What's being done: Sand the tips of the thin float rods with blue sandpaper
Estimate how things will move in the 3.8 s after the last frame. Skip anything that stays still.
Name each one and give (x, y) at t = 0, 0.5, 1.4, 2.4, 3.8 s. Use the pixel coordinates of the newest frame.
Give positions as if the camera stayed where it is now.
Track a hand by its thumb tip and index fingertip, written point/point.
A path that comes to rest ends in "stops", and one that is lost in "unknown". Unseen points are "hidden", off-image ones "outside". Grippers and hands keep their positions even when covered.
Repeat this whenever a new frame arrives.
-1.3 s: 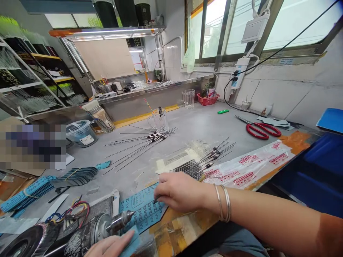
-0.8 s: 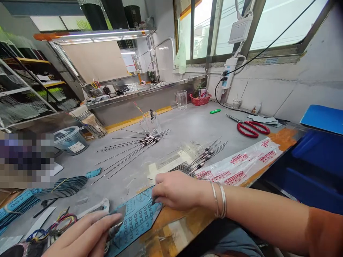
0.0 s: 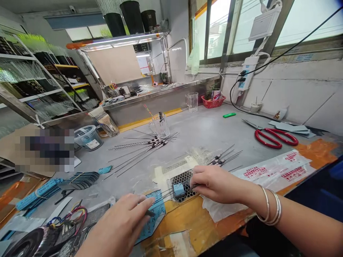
thin float rod with striped body: (188, 188) (186, 190) (202, 184) (218, 182) (212, 183)
folded blue sandpaper square: (178, 190) (179, 189) (208, 183) hidden hidden
small blue sandpaper piece: hidden hidden hidden (213, 184) (200, 187)
left hand: (148, 214)/(155, 204) (157, 205)/(163, 207) (192, 187)/(197, 190) (209, 185)/(216, 189) (197, 188)/(213, 188)
right hand: (195, 187)/(193, 190) (193, 191)/(192, 195) (213, 184)/(207, 184) (228, 179)/(222, 183) (226, 180)/(219, 183)

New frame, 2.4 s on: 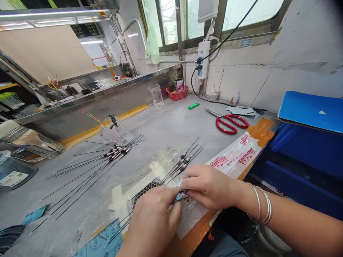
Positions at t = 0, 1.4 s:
thin float rod with striped body: (181, 195) (175, 198)
small blue sandpaper piece: (176, 198) (162, 208)
left hand: (172, 201)/(181, 203) (158, 210)/(177, 203)

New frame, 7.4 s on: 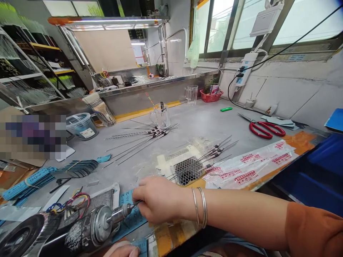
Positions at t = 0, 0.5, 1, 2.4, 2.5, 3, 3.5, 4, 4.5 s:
thin float rod with striped body: (140, 202) (154, 196) (179, 178) (199, 172) (200, 171) (203, 169) (207, 167) (212, 164) (217, 163)
small blue sandpaper piece: hidden hidden hidden (200, 165) (201, 165) (211, 166) (215, 165) (221, 162) (223, 162)
right hand: (141, 206)/(140, 207) (157, 194)/(154, 196) (181, 181)/(178, 183) (207, 169)/(200, 169) (209, 168)/(202, 169) (215, 167)/(208, 166) (219, 164)/(211, 164) (225, 161)/(219, 164) (228, 161)/(223, 164)

